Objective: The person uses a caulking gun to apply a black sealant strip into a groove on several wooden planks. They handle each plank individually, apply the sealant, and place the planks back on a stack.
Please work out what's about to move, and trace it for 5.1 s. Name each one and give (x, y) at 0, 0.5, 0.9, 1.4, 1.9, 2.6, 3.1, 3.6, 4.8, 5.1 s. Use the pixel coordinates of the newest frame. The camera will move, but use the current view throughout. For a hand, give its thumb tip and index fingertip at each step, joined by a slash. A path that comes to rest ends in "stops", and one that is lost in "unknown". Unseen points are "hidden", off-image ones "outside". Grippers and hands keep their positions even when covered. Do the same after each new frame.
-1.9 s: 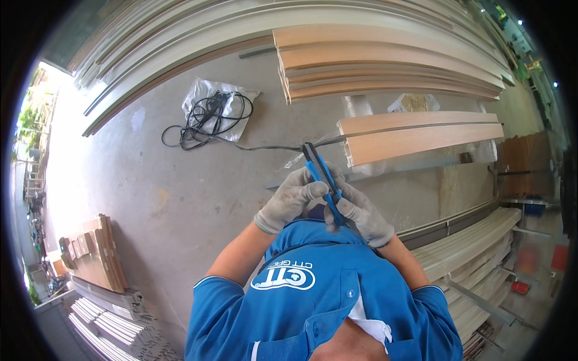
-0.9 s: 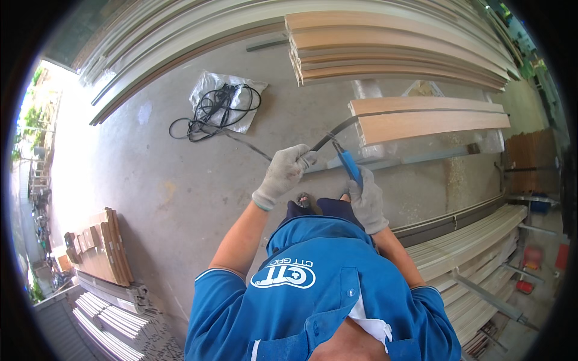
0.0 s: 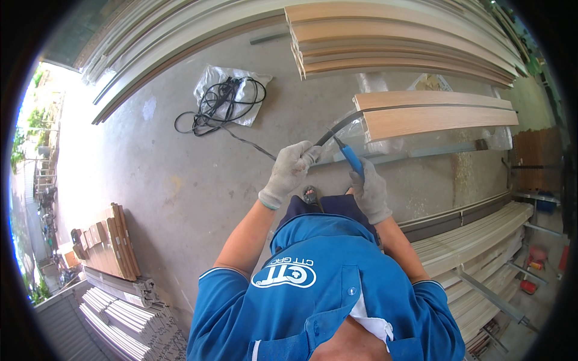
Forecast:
blue utility knife: (352, 161) (348, 159) (359, 177) (357, 189) (438, 191) (479, 161) (524, 180) (540, 218) (515, 116) (467, 79)
long black rubber seal strip: (264, 151) (274, 141) (268, 127) (267, 120) (319, 118) (464, 178) (469, 166) (478, 171) (295, 113) (280, 128)
left hand: (318, 147)/(316, 159) (330, 143)/(334, 157) (264, 137)/(272, 150) (263, 130)/(270, 146) (326, 141)/(324, 148) (450, 182)/(444, 176) (370, 166)/(365, 162) (272, 137)/(272, 123) (187, 133)/(190, 133) (190, 147)/(200, 146)
right hand: (352, 172)/(357, 159) (352, 178)/(357, 173) (361, 185)/(371, 186) (359, 198)/(365, 198) (425, 189)/(426, 191) (469, 171)/(463, 170) (517, 174)/(514, 173) (540, 208)/(538, 207) (510, 111)/(502, 100) (454, 83)/(448, 79)

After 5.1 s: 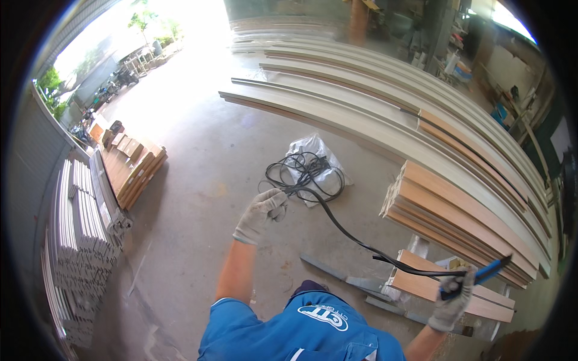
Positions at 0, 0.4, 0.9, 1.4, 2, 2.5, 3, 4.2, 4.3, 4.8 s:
blue utility knife: (481, 273) (458, 263) (474, 340) (486, 326) (548, 235) (520, 181) (511, 181) (532, 278) (535, 273) (529, 308)
wood-grain grooved plank: (456, 289) (456, 289) (456, 289) (448, 293) (513, 157) (484, 145) (476, 152) (487, 153) stops
wood-grain grooved plank: (474, 212) (474, 212) (474, 212) (474, 212) (474, 212) (474, 212) (474, 212) (445, 250) (445, 248) (423, 286)
long black rubber seal strip: (352, 239) (315, 218) (364, 244) (380, 255) (399, 133) (378, 124) (362, 104) (330, 160) (330, 155) (320, 205)
left hand: (282, 194)/(286, 200) (283, 195)/(301, 196) (374, 261)/(368, 264) (393, 272)/(383, 267) (429, 79)/(420, 81) (410, 89)/(400, 91) (404, 98)/(394, 102) (347, 163)/(331, 161) (343, 159)/(329, 161) (318, 208)/(301, 197)
right hand: (470, 273)/(469, 268) (442, 266)/(437, 263) (482, 327)/(481, 326) (488, 316)/(495, 315) (550, 222)/(552, 216) (515, 173)/(516, 172) (505, 175)/(506, 174) (533, 271)/(529, 277) (534, 266)/(531, 272) (529, 300)/(526, 303)

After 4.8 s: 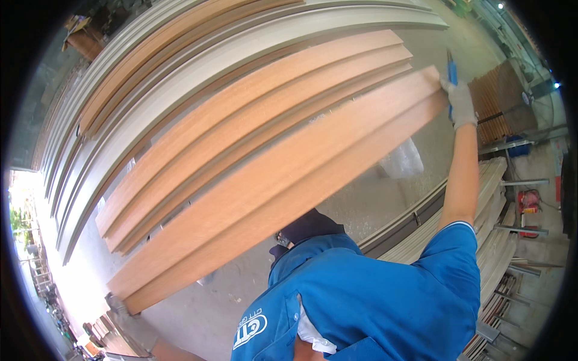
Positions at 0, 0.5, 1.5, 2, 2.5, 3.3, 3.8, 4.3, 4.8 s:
blue utility knife: (452, 81) (460, 119) (396, 108) (341, 162) (539, 148) (423, 172) (480, 143) (463, 126) (479, 125)
wood-grain grooved plank: (280, 185) (276, 170) stops
long black rubber seal strip: (125, 273) (155, 285) (149, 210) (217, 218) (216, 272) (365, 196) (412, 163) (434, 141) (380, 157)
left hand: (113, 297)/(112, 291) (127, 296)/(124, 288) (224, 225)/(227, 203) (337, 233)/(322, 219) (100, 254)/(99, 245) (368, 213)/(368, 197) (354, 200)/(349, 194) (439, 161)/(434, 139) (391, 168)/(390, 158)
right hand: (439, 74)/(441, 77) (456, 108)/(452, 111) (391, 114)/(377, 100) (328, 183)/(324, 167) (536, 136)/(535, 129) (406, 164)/(407, 149) (477, 131)/(477, 127) (456, 114)/(454, 108) (473, 114)/(472, 108)

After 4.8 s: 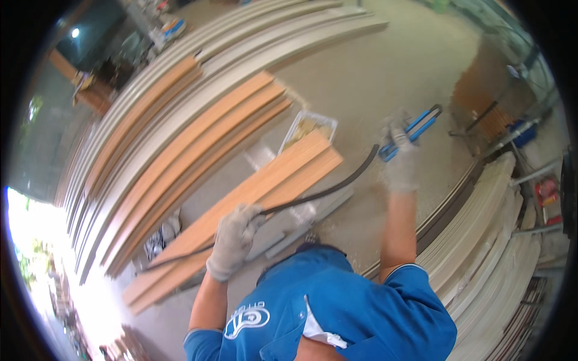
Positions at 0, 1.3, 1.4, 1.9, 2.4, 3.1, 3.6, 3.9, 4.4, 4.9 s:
blue utility knife: (411, 133) (363, 141) (372, 139) (364, 136) (362, 141) (359, 138) (362, 137) (364, 142) (329, 202) (350, 166)
long black rubber seal strip: (284, 206) (289, 208) (288, 209) (252, 219) (209, 246) (200, 252) (198, 252) (244, 223) stops
left hand: (261, 221)/(262, 211) (279, 212)/(281, 199) (276, 212)/(277, 199) (309, 183)/(304, 166) (326, 161)/(324, 136) (328, 157)/(326, 140) (331, 153)/(325, 142) (355, 167)/(341, 151) (313, 216)/(303, 198) (227, 235)/(224, 231)
right hand: (394, 121)/(397, 112) (349, 141)/(350, 140) (355, 138)/(356, 133) (349, 135)/(353, 133) (349, 136)/(352, 137) (344, 138)/(347, 138) (358, 130)/(356, 131) (374, 130)/(365, 125) (334, 211)/(336, 186) (349, 171)/(350, 159)

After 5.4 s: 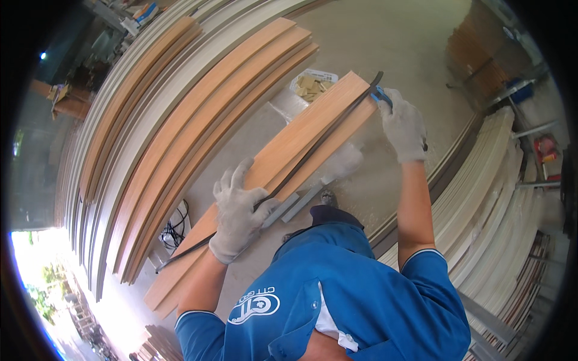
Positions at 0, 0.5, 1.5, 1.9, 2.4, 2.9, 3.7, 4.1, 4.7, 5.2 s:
blue utility knife: (387, 101) (351, 128) (388, 91) (316, 159) (320, 149) (316, 152) (248, 225) (235, 239) (233, 241) (223, 252)
long black rubber seal strip: (275, 191) (304, 185) (307, 174) (229, 221) (237, 250) (225, 240) (189, 250) (187, 260) (177, 293) (179, 304)
left hand: (276, 203)/(267, 197) (289, 200)/(282, 194) (290, 200)/(284, 195) (285, 193)/(279, 188) (219, 283)/(214, 273) (206, 270)/(202, 265) (213, 264)/(212, 257) (175, 284)/(173, 272) (166, 310)/(164, 305) (170, 316)/(168, 311)
right hand: (382, 101)/(388, 92) (349, 133)/(358, 125) (385, 90)/(395, 93) (317, 166)/(326, 158) (317, 150)/(331, 143) (316, 155)/(328, 147) (247, 233)/(256, 225) (231, 244)/(241, 233) (230, 246)/(239, 235) (219, 256)/(229, 247)

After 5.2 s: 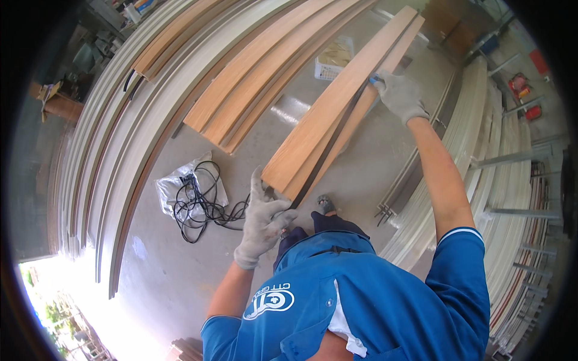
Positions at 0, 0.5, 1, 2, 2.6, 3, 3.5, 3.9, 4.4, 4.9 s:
blue utility knife: (376, 82) (329, 151) (333, 155) (324, 159) (381, 91) (356, 120) (301, 218) (301, 251) (324, 223) (318, 210)
long black rubber seal strip: (303, 194) (301, 195) (292, 188) (292, 181) (286, 190) (288, 191) (260, 223) (266, 218) (281, 204) (268, 218)
left hand: (296, 215)/(294, 204) (301, 209)/(300, 202) (292, 200)/(289, 189) (293, 189)/(288, 179) (285, 197)/(284, 192) (286, 198)/(286, 192) (293, 243)/(291, 225) (281, 247)/(283, 237) (280, 215)/(286, 216) (267, 223)/(273, 235)
right hand: (377, 81)/(381, 75) (328, 157)/(337, 151) (330, 162)/(338, 153) (321, 168)/(330, 160) (379, 91)/(388, 92) (353, 123)/(359, 118) (293, 218)/(298, 194) (308, 261)/(306, 241) (323, 242)/(332, 234) (320, 223)/(328, 218)

